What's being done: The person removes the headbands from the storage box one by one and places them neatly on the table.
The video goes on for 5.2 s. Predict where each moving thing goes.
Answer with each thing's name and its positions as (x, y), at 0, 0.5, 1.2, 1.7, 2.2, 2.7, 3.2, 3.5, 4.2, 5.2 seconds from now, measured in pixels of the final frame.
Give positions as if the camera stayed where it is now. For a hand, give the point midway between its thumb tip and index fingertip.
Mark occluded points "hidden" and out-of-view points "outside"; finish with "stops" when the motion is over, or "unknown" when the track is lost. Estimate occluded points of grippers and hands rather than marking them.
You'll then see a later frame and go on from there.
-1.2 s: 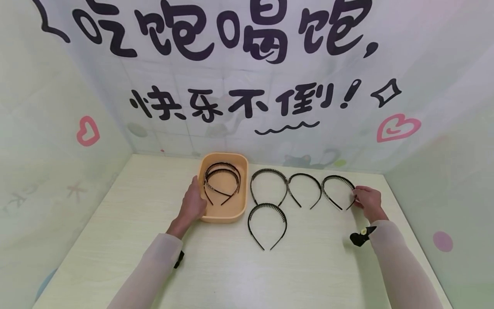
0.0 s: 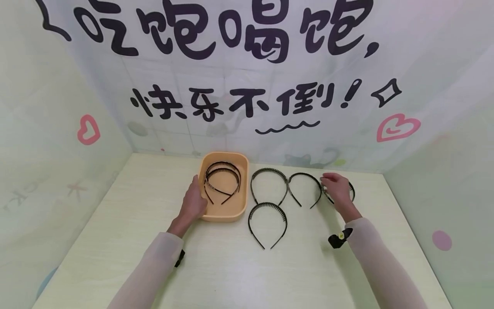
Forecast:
black toothed headband: (221, 185) (221, 185) (221, 185) (221, 185) (221, 185) (220, 184) (217, 183) (218, 183) (225, 183) (235, 170)
right hand: (315, 176) (277, 178) (239, 177) (224, 177) (223, 177) (220, 177) (222, 178) (221, 175) (229, 174) (240, 165)

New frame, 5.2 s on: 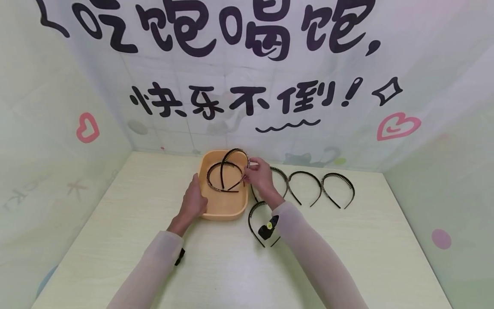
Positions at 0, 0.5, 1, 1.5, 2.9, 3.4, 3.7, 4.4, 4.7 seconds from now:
black toothed headband: (235, 169) (235, 172) (251, 179) (269, 192) (306, 223) stops
right hand: (240, 164) (244, 164) (261, 168) (279, 182) (314, 213) (317, 215) (316, 217) (318, 214) (313, 203)

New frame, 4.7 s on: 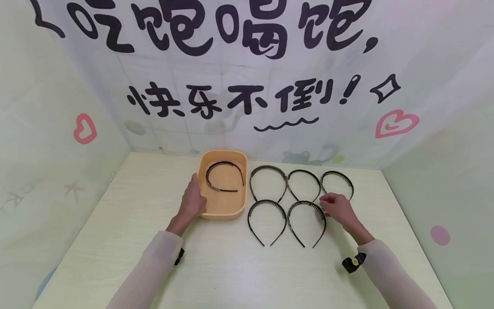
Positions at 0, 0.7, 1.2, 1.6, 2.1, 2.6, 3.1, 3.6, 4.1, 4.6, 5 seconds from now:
black toothed headband: (225, 176) (225, 176) (225, 176) (225, 176) (225, 176) (222, 176) (222, 178) (221, 177) (219, 179) (217, 185) (217, 188)
right hand: (313, 201) (272, 186) (242, 175) (225, 174) (219, 170) (217, 174) (217, 175) (218, 174) (224, 167) (221, 176) (223, 175)

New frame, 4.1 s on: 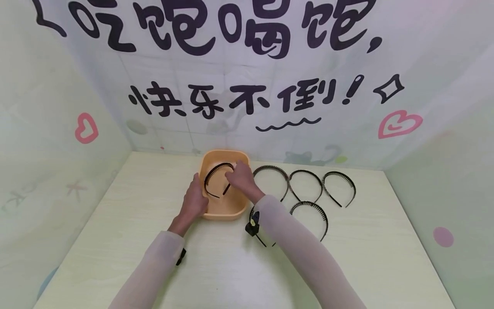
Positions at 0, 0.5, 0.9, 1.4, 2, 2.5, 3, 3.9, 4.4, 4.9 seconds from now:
black toothed headband: (220, 179) (219, 185) (219, 189) (222, 185) (234, 190) (248, 191) (268, 195) (305, 204) (324, 208) (336, 213)
right hand: (225, 167) (223, 176) (224, 175) (231, 175) (243, 177) (258, 182) (276, 187) (313, 195) (330, 201) (342, 206)

